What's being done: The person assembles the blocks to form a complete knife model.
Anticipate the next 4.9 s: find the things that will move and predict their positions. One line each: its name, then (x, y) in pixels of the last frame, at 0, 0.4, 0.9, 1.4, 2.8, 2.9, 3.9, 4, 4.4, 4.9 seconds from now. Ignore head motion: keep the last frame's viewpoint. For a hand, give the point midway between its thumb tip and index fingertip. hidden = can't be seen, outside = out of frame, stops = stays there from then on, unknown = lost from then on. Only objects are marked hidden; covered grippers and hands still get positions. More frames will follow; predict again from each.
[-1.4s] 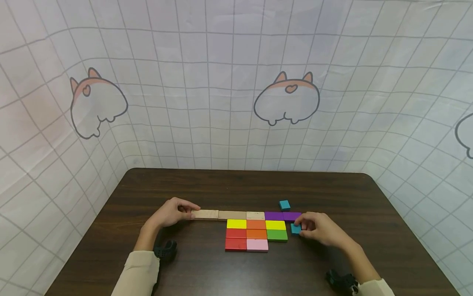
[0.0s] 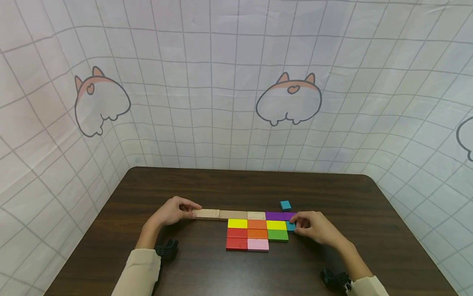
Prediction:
small teal square block: (285, 205) (285, 205) (285, 205) (286, 203) (301, 208) (301, 210) (294, 237) (292, 241) stops
right hand: (289, 224) (291, 217) (290, 202) (286, 201) (300, 207) (301, 208) (294, 235) (292, 239) stops

